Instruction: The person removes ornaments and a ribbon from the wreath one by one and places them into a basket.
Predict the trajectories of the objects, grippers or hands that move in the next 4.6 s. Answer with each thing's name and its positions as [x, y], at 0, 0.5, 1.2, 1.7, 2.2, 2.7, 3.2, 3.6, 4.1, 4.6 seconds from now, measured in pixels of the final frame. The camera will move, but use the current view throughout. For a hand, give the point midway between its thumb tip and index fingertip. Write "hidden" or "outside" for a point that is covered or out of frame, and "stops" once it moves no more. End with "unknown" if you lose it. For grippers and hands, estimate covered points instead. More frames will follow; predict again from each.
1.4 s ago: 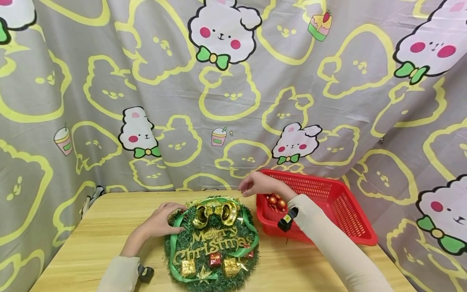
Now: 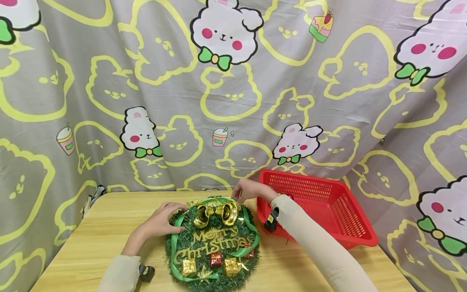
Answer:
green satin ribbon: [218, 200] [218, 200] [219, 200] [219, 199] [220, 199] [221, 195] [222, 191] [222, 186] [215, 180] [214, 180]
right hand: [235, 203] [235, 204] [236, 202] [236, 199] [235, 195] [237, 189] [241, 182] [240, 174] [227, 167] [228, 165]

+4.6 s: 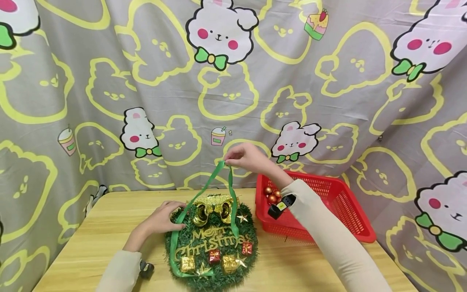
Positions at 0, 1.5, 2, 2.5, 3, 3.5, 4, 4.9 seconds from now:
green satin ribbon: [211, 178] [240, 163] [253, 152] [275, 145] [299, 153] [326, 147] [351, 142] [312, 184]
right hand: [224, 164] [262, 140] [279, 127] [301, 114] [340, 105] [377, 104] [403, 97] [317, 139]

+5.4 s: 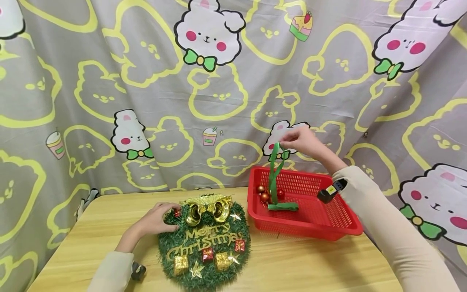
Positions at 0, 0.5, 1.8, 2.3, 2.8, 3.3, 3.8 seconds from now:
green satin ribbon: [274, 183] [273, 192] [273, 202] [273, 205] stops
right hand: [281, 145] [278, 159] [293, 182] [292, 187] [295, 194] stops

